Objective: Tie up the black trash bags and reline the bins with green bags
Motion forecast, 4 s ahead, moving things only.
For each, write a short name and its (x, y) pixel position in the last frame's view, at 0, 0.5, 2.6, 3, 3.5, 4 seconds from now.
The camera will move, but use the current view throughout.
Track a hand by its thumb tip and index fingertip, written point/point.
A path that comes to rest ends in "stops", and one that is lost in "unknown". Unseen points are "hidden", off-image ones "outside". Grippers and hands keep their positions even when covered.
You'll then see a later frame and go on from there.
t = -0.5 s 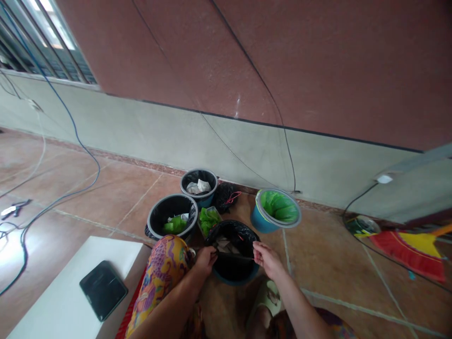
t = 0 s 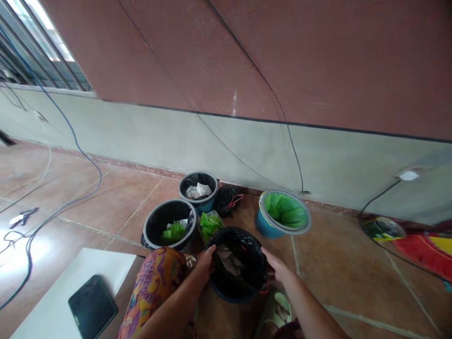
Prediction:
black drawstring trash bag with paper waste: (237, 261) (240, 257) (243, 259) stops
left hand: (216, 247)/(215, 254) (219, 264)/(224, 264) (222, 232)/(223, 236) (225, 231)/(226, 234) (229, 233)/(229, 234) (228, 229)/(228, 232)
right hand: (261, 249)/(258, 258) (259, 237)/(257, 238) (271, 283)/(276, 284) (267, 309)/(257, 302) (268, 311)/(257, 292) (258, 281)/(253, 286)

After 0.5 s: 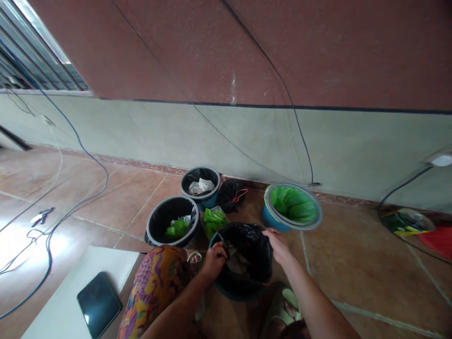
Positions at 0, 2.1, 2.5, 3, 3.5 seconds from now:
left hand: (222, 261)/(227, 261) (224, 229)/(226, 232) (227, 228)/(228, 230) (231, 230)/(232, 231) (230, 226)/(230, 228)
right hand: (264, 233)/(262, 234) (277, 281)/(283, 281) (273, 308)/(263, 300) (274, 310)/(262, 290) (263, 280)/(258, 284)

